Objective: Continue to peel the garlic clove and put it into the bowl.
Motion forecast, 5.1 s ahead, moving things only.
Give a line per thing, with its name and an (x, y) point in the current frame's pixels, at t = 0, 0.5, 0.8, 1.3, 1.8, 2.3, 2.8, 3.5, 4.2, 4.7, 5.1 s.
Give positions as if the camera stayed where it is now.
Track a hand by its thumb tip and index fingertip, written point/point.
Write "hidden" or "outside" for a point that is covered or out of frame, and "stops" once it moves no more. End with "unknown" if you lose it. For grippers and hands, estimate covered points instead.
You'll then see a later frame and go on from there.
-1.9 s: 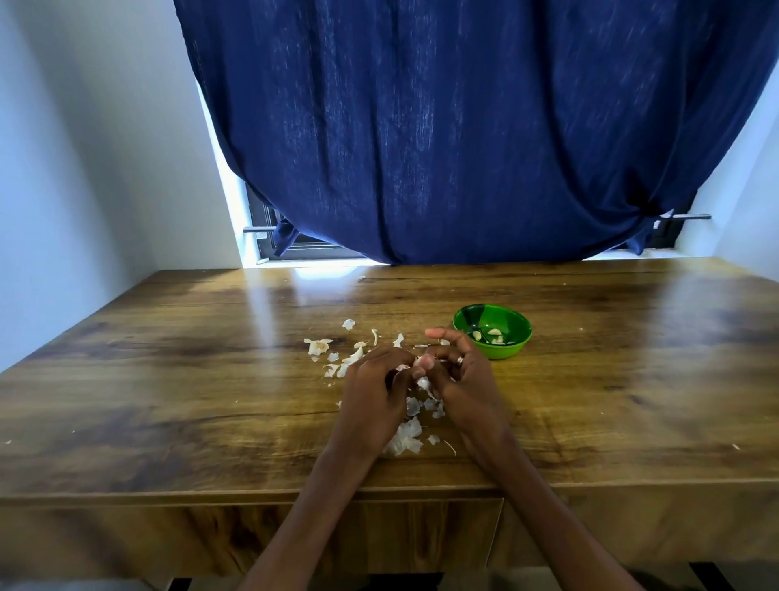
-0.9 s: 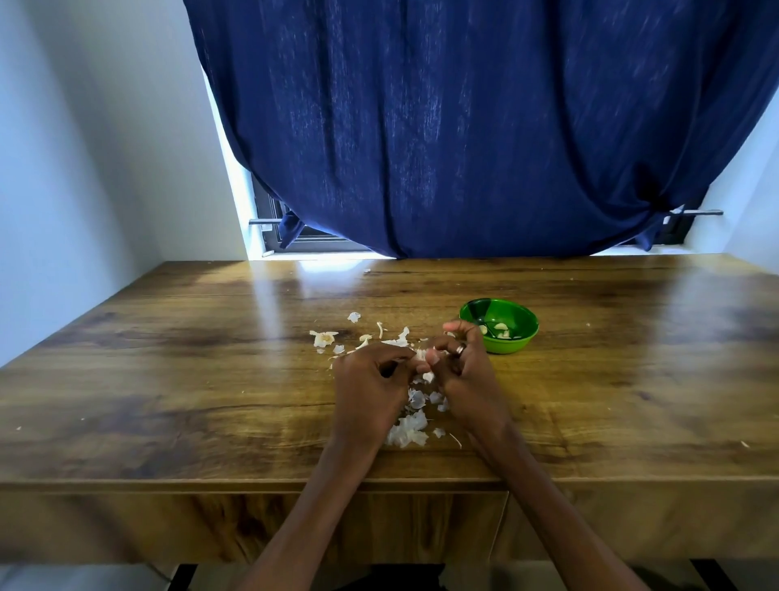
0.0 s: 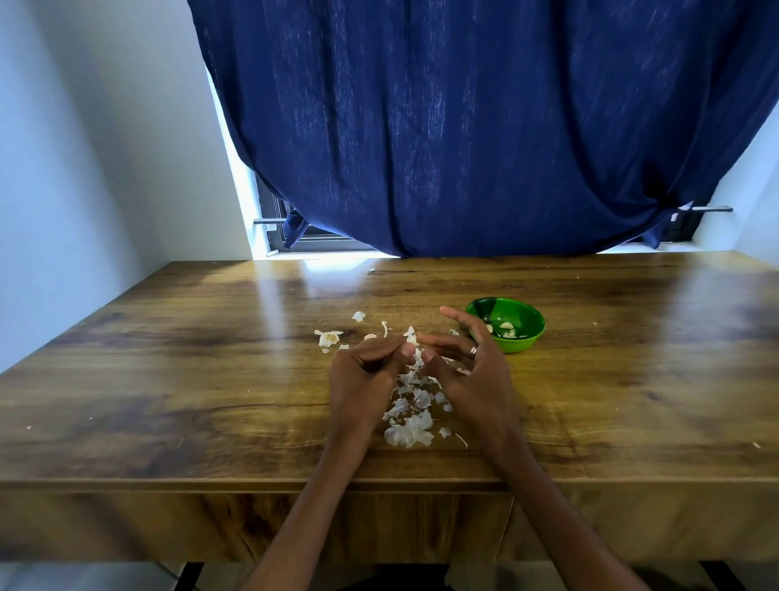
left hand: (408, 347)/(401, 332) (413, 352)/(411, 340) (412, 354)/(410, 340) (416, 354)/(415, 354) (415, 351)/(416, 351) (421, 353)/(420, 353) (423, 353)/(428, 358) (405, 352)/(417, 352) (395, 354)/(410, 347) (395, 345)/(403, 325) (415, 349)/(419, 335)
right hand: (422, 354)/(445, 310) (414, 357)/(438, 310) (417, 365)/(432, 313) (409, 362)/(428, 316) (420, 354)/(429, 317) (421, 358)/(425, 324) (416, 363)/(421, 332) (418, 356)/(426, 328) (422, 356)/(427, 327) stops

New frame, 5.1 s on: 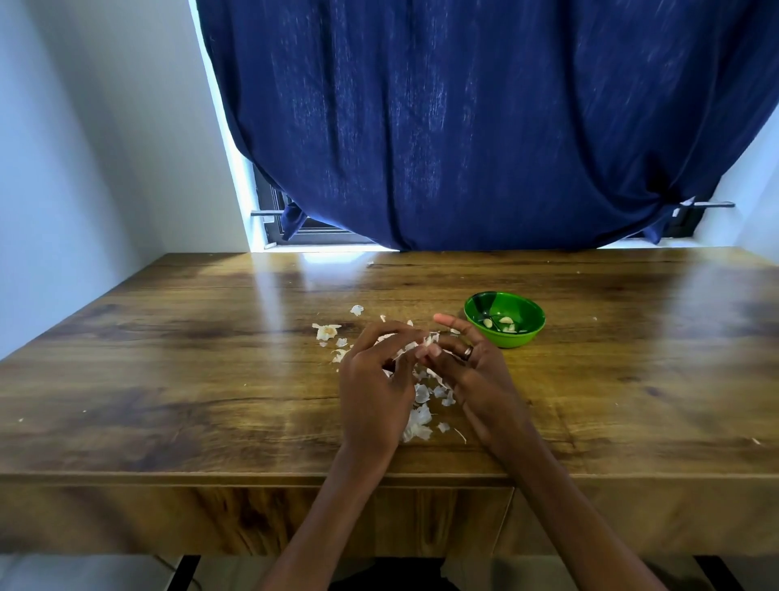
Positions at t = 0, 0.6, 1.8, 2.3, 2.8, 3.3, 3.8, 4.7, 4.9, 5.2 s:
left hand: (414, 343)/(418, 330) (417, 343)/(417, 337) (410, 355)/(422, 357) (404, 356)/(416, 356) (410, 343)/(403, 339) (410, 348)/(405, 341) (414, 347)/(412, 342) (406, 343)/(412, 337) (423, 343)/(412, 341) (430, 348)/(419, 342)
right hand: (426, 352)/(432, 319) (423, 353)/(431, 321) (414, 362)/(436, 315) (414, 359)/(445, 304) (411, 351)/(447, 302) (416, 351)/(437, 313) (430, 348)/(435, 327) (419, 352)/(423, 320) (420, 354)/(425, 319) (415, 357)/(425, 314)

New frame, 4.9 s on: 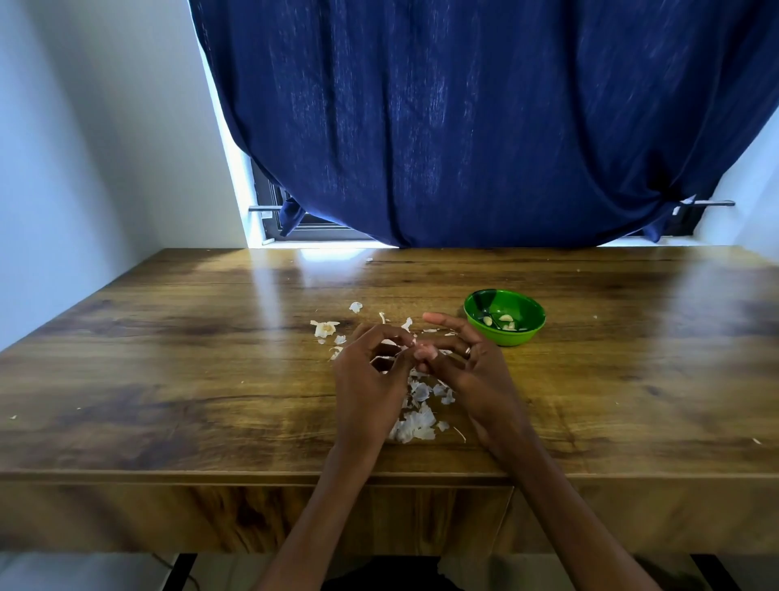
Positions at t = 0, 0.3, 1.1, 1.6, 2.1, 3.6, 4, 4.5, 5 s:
small pale garlic clove: (420, 344) (419, 344) (422, 342) (424, 343) (435, 333) (434, 346) stops
right hand: (420, 352)/(426, 316) (415, 355)/(426, 312) (415, 357)/(425, 325) (421, 352)/(437, 340) (431, 340)/(446, 318) (435, 351)/(449, 318) (433, 349)/(445, 318) (431, 353)/(453, 298) (432, 354)/(452, 313)

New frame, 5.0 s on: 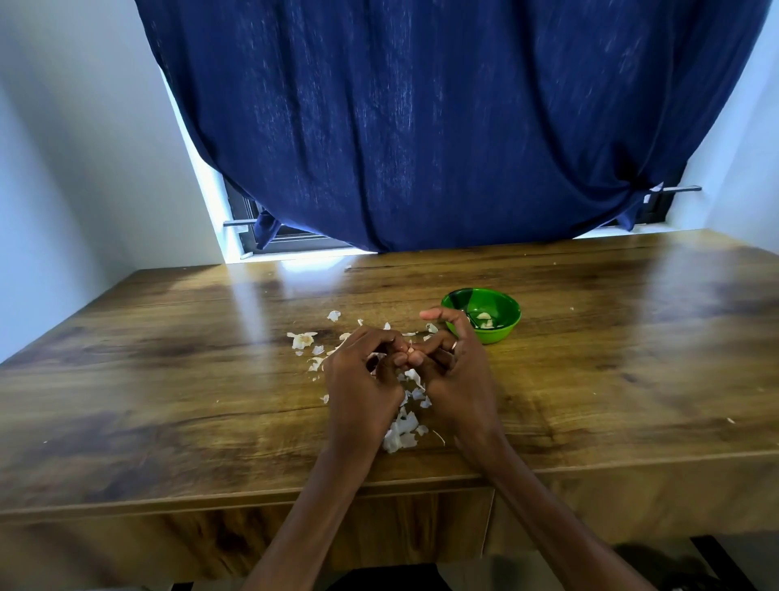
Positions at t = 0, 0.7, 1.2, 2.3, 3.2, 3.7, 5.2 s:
small pale garlic clove: (410, 347) (411, 342) (408, 338) (406, 339) (395, 342) (404, 339) (401, 351)
left hand: (390, 359)/(401, 343) (396, 351)/(408, 335) (396, 341)/(395, 324) (394, 341)/(399, 339) (390, 344)/(405, 354) (376, 350)/(387, 330) (390, 354)/(394, 350)
right hand: (407, 358)/(423, 315) (409, 352)/(428, 309) (406, 346)/(436, 302) (403, 348)/(425, 311) (398, 357)/(420, 309) (401, 348)/(428, 307) (400, 358)/(417, 311)

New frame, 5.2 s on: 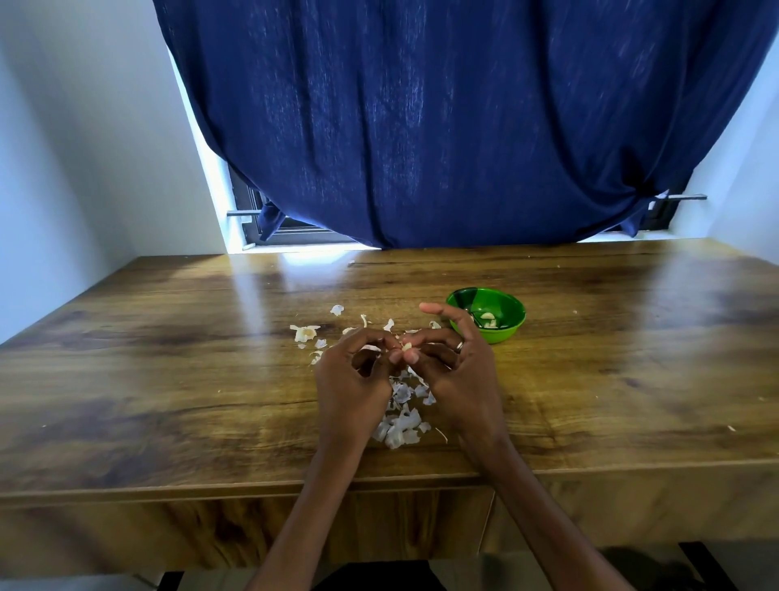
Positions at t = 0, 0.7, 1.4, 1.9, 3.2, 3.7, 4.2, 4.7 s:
left hand: (395, 351)/(400, 346) (397, 356)/(406, 347) (389, 366)/(405, 351) (388, 347)/(395, 340) (395, 348)/(391, 339) (385, 356)/(386, 348) (392, 344)/(380, 332) (394, 344)/(382, 328)

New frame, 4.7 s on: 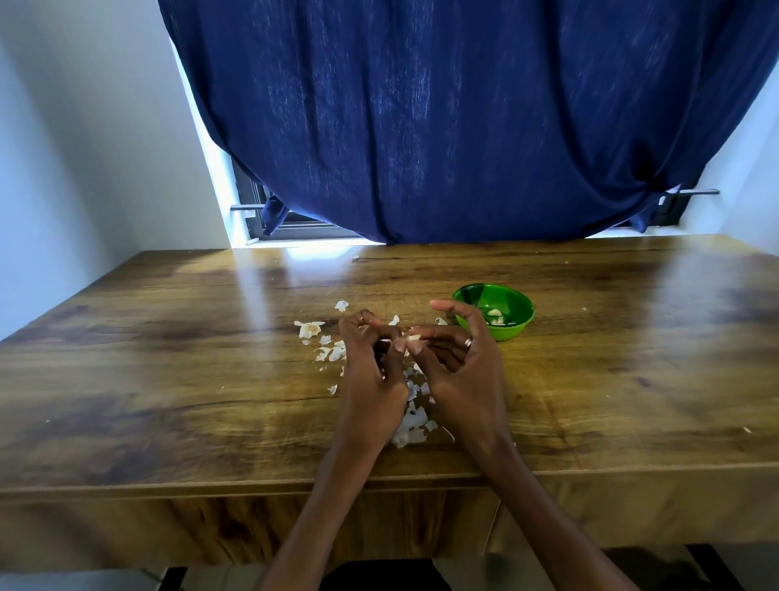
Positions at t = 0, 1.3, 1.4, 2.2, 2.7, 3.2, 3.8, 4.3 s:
small pale garlic clove: (413, 338) (414, 338) (416, 338) (426, 331) (490, 286) (505, 280) (491, 316) (491, 316)
left hand: (400, 340)/(388, 324) (407, 334)/(407, 334) (403, 335)/(405, 333) (397, 344)/(395, 336) (374, 339)/(376, 333) (360, 350)/(371, 334) (346, 363)/(360, 346) (344, 368)/(360, 352)
right hand: (410, 346)/(433, 305) (414, 346)/(423, 314) (414, 347)/(425, 315) (429, 333)/(454, 305) (492, 291)/(506, 267) (501, 282)/(507, 245) (420, 366)/(415, 344) (428, 363)/(414, 331)

